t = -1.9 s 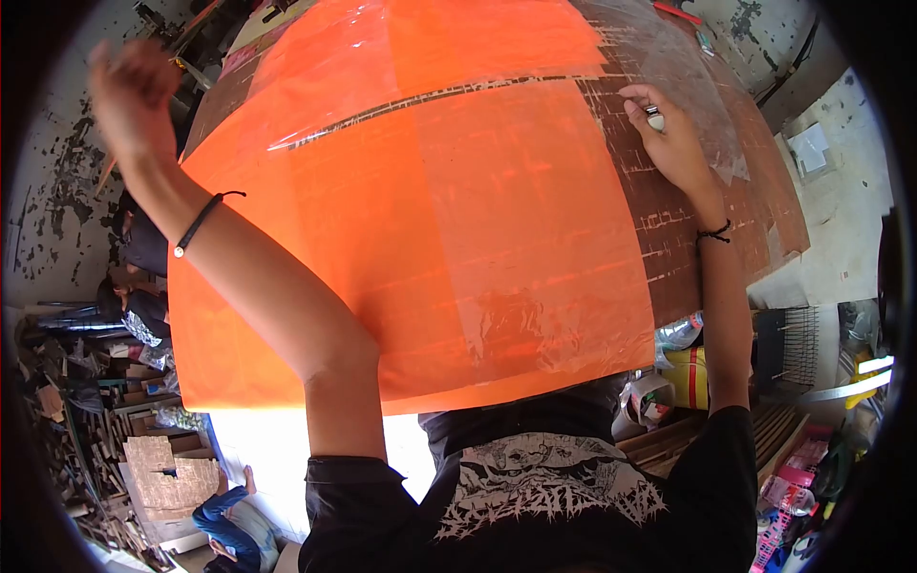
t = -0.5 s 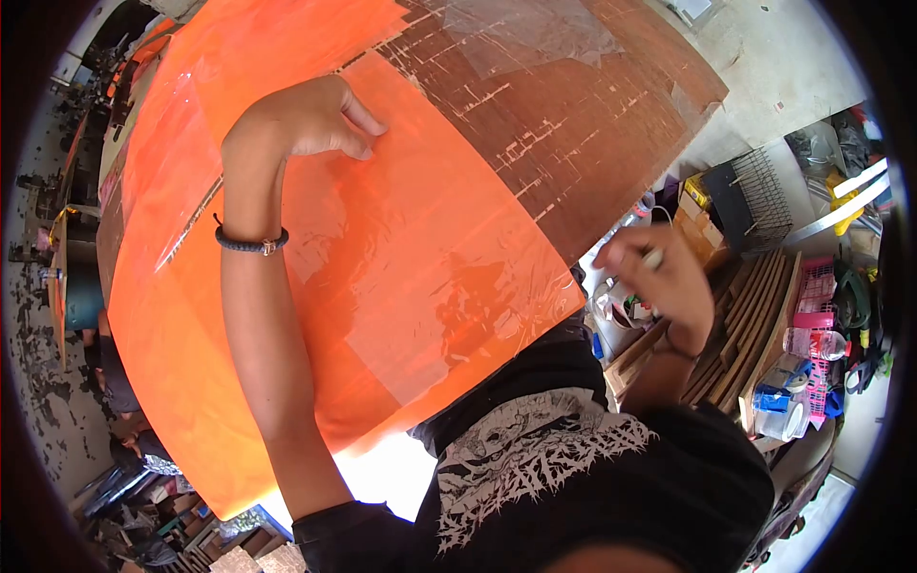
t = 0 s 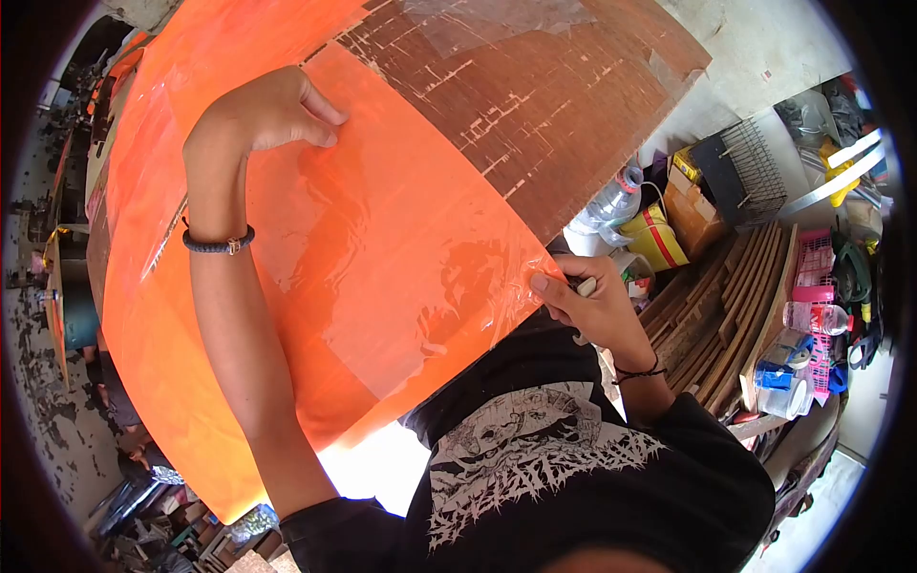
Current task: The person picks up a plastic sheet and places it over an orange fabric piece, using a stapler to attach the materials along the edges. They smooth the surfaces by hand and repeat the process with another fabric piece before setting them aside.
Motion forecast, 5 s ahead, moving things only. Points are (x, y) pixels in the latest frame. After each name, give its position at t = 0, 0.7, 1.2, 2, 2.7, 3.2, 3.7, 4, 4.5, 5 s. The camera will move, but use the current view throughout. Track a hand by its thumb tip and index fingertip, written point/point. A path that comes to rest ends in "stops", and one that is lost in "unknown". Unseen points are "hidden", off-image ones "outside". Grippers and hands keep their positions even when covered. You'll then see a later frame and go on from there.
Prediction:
small metal stapler: (585, 288) (588, 294) (577, 296) (592, 300) (599, 287) (625, 157) (607, 264) (607, 254) (580, 443) (605, 344)
clear plastic sheet: (401, 222) (384, 223) (369, 207) (371, 216) (381, 197) (407, 183) (425, 187) (421, 189) (386, 162) (356, 221)
left hand: (323, 140)/(326, 128) (318, 138)/(330, 120) (213, 185)/(227, 166) (213, 186)/(229, 168) (241, 191)/(229, 180) (290, 158)/(259, 118) (325, 167)/(291, 127) (295, 148)/(287, 131) (203, 129)/(245, 127) (228, 157)/(196, 125)
right hand: (536, 278)/(535, 297) (547, 276)/(542, 302) (544, 271)/(536, 293) (546, 272)/(555, 291) (566, 249)/(560, 268) (583, 135)/(584, 127) (569, 236)/(560, 256) (569, 217)/(566, 250) (495, 374)/(461, 329) (398, 419)/(383, 403)

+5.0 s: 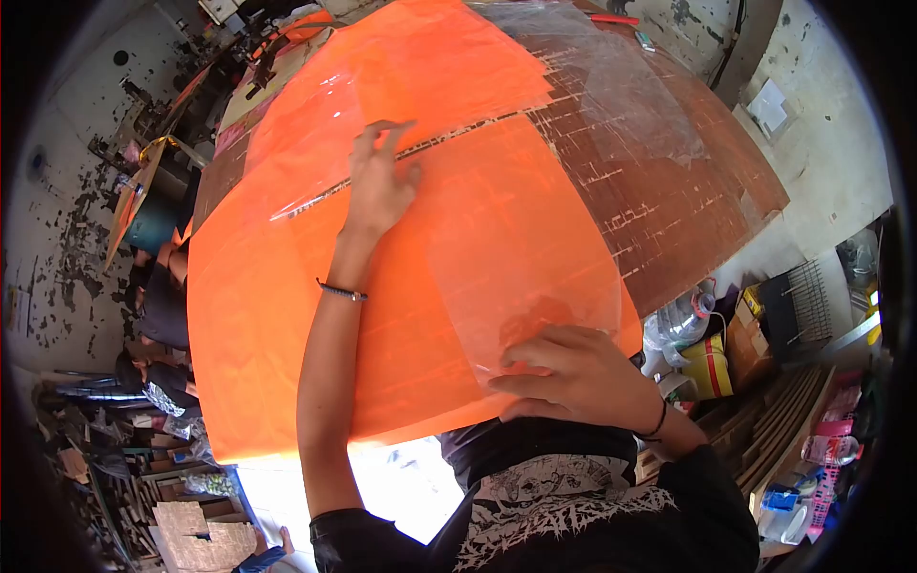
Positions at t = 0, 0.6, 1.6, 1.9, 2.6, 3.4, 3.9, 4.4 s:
small metal stapler: (683, 363) (678, 367) (669, 359) (661, 343) (661, 348) (675, 348) (677, 333) (676, 337)
clear plastic sheet: (519, 255) (546, 267) (527, 255) (539, 262) (531, 254) (527, 242) (529, 240) (539, 250)
left hand: (430, 163)/(411, 124) (526, 255)/(540, 190) (509, 242)/(509, 169) (534, 228)/(529, 159) (538, 151)/(497, 105) (515, 107)/(500, 124) (516, 107)/(483, 124) (510, 107)/(503, 121)
right hand: (515, 402)/(510, 385) (646, 353)/(659, 335) (637, 356)/(637, 337) (638, 339)/(642, 329) (628, 333)/(630, 324) (648, 329)/(642, 351) (646, 318)/(644, 336) (643, 323)/(644, 341)

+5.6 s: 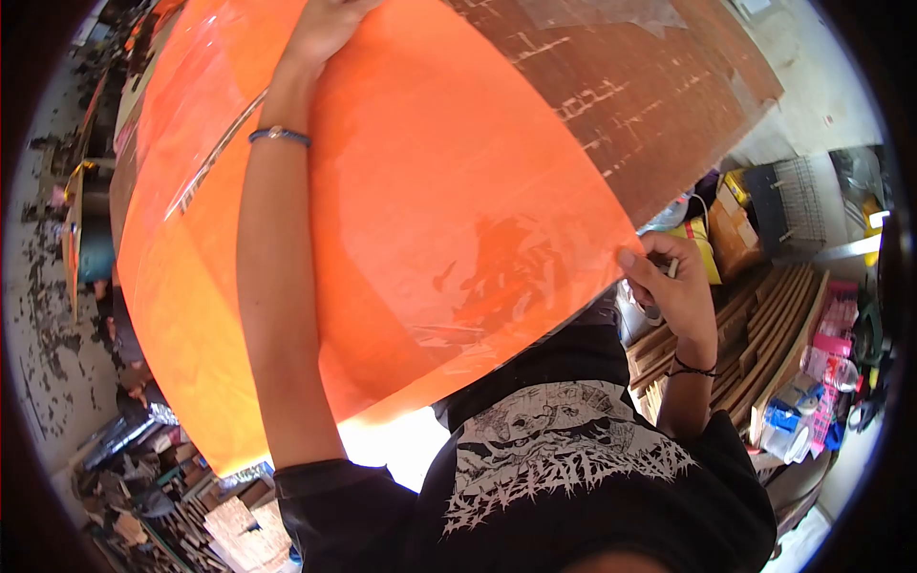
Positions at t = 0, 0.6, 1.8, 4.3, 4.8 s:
small metal stapler: (663, 269) (662, 267) (665, 299) hidden hidden
clear plastic sheet: (466, 179) (448, 162) (454, 188) hidden hidden
orange fabric piece: (394, 208) (378, 212) (382, 223) hidden hidden
left hand: outside/(396, 3) outside/(372, 19) outside/(393, 9) unknown
right hand: (620, 253)/(627, 272) (623, 251)/(630, 273) (624, 286)/(630, 304) unknown

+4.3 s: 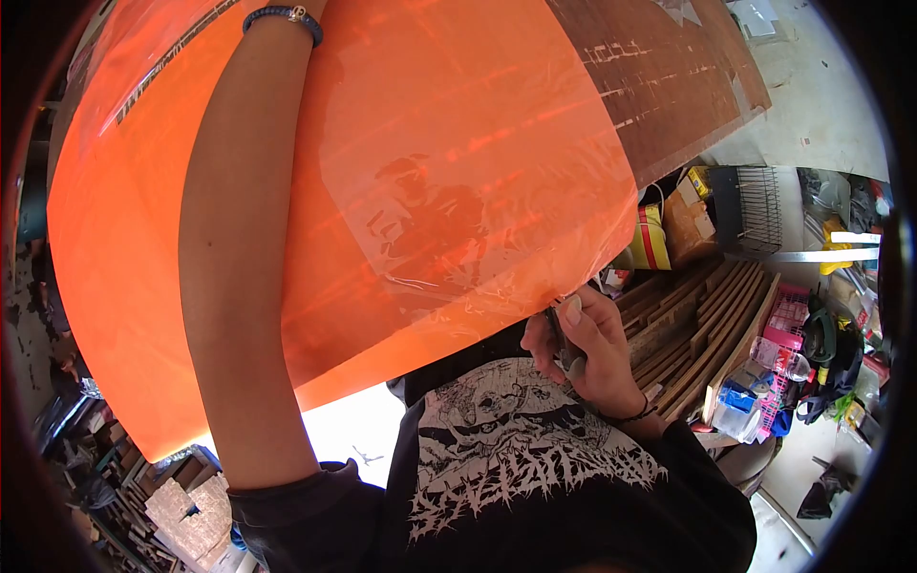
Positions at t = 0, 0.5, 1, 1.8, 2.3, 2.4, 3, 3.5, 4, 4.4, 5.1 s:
small metal stapler: hidden hidden (751, 174) (675, 50) (655, 215) (639, 241) (605, 267) (557, 307) (512, 345) (508, 336) (498, 338)
clear plastic sheet: hidden hidden (453, 116) (490, 52) (469, 150) (451, 172) (404, 207) (387, 233) (384, 241) (379, 244) (377, 250)
orange fabric piece: hidden hidden (370, 145) (371, 92) (362, 143) (354, 165) (330, 188) (323, 214) (323, 224) (317, 231) (322, 242)

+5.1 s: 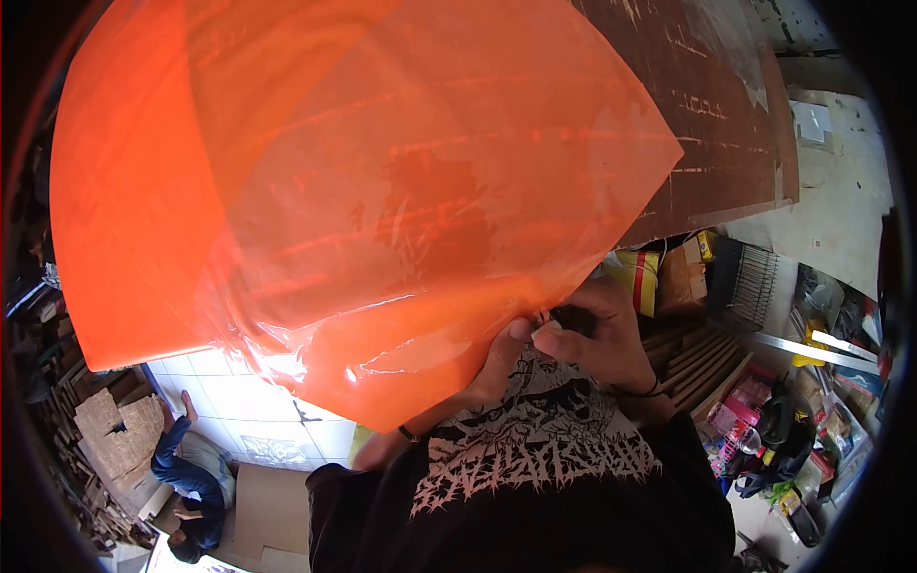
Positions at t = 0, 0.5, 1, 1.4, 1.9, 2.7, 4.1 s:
small metal stapler: (546, 325) (658, 284) (730, 47) (696, 161) (618, 302) (558, 332) (545, 339)
clear plastic sheet: (437, 201) (443, 186) (523, 162) (709, 156) (472, 108) (422, 146) (421, 170)
orange fabric piece: (380, 172) (391, 144) (417, 78) (684, 97) (580, 51) (499, 119) (483, 141)
left hand: (512, 321)/(526, 303) (507, 342)/(522, 332) (585, 339)/(598, 316) (672, 280)/(702, 249) (257, 190)/(225, 132) (410, 406)/(424, 308) (505, 317)/(517, 304)
right hand: (537, 338)/(523, 303) (661, 313)/(611, 246) (701, 56)/(698, 16) (750, 308)/(765, 303) (571, 320)/(589, 278) (566, 348)/(534, 302) (542, 327)/(514, 302)

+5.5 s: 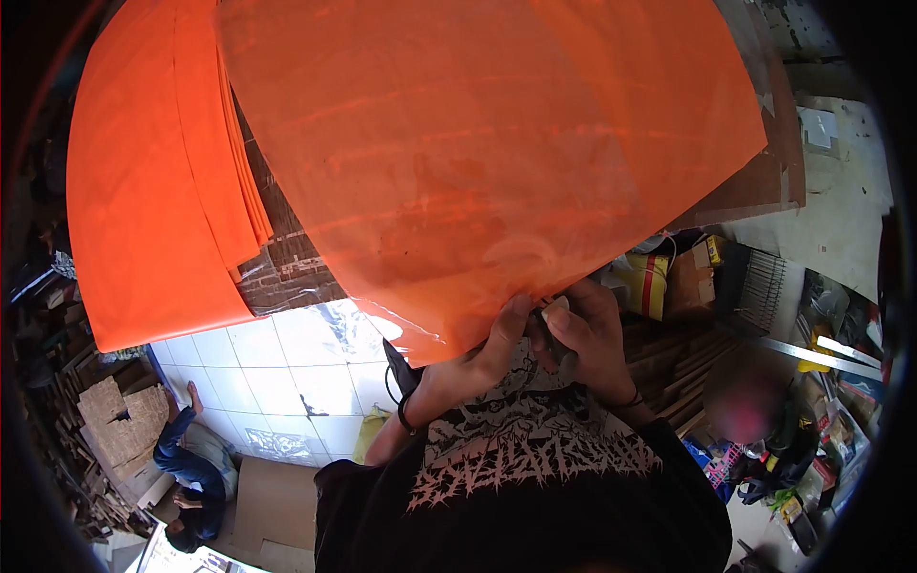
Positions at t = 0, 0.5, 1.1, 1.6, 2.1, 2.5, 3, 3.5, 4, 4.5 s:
small metal stapler: (552, 324) (661, 293) (651, 301) (642, 300) (642, 299) (642, 300) (698, 310) (553, 328) (550, 323) (545, 323)
clear plastic sheet: (437, 158) (444, 137) (443, 141) (438, 142) (436, 143) (436, 146) (437, 150) (431, 159) (428, 153) (424, 157)
orange fabric piece: (494, 136) (523, 116) (523, 125) (516, 128) (513, 128) (512, 131) (511, 133) (498, 144) stops
left hand: (516, 294)/(528, 280) (543, 274)/(547, 282) (530, 269)/(526, 273) (515, 272)/(517, 264) (514, 272)/(516, 266) (509, 273)/(516, 273) (507, 274)/(512, 290) (513, 275)/(526, 279) stops
right hand: (548, 312)/(534, 279) (641, 242)/(672, 250) (636, 242)/(649, 254) (633, 239)/(647, 250) (633, 236)/(651, 259) (632, 233)/(652, 260) (662, 286)/(670, 271) (566, 303)/(527, 293) (554, 297)/(529, 296) (550, 298)/(525, 279)

